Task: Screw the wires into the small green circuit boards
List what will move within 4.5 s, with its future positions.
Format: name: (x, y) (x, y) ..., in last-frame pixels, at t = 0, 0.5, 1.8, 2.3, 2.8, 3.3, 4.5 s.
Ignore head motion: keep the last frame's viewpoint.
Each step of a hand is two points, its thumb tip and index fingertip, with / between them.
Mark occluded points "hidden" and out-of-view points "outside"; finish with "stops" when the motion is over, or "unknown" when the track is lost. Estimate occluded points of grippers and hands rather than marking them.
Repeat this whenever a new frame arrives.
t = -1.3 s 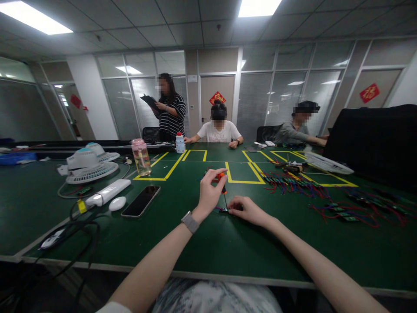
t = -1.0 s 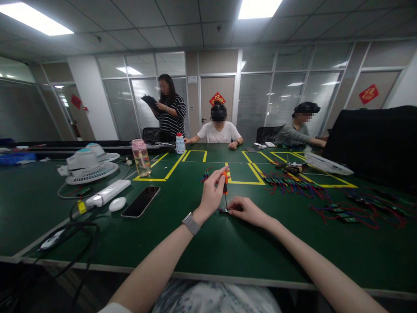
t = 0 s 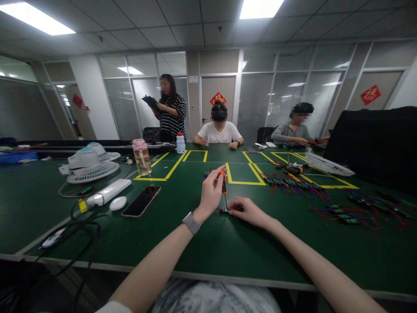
left hand: (224, 175)/(227, 167) (223, 175)/(228, 167) (229, 177)/(232, 170) (229, 176)/(232, 171) (232, 177)/(234, 172) (235, 179)/(234, 175) (228, 177)/(229, 175)

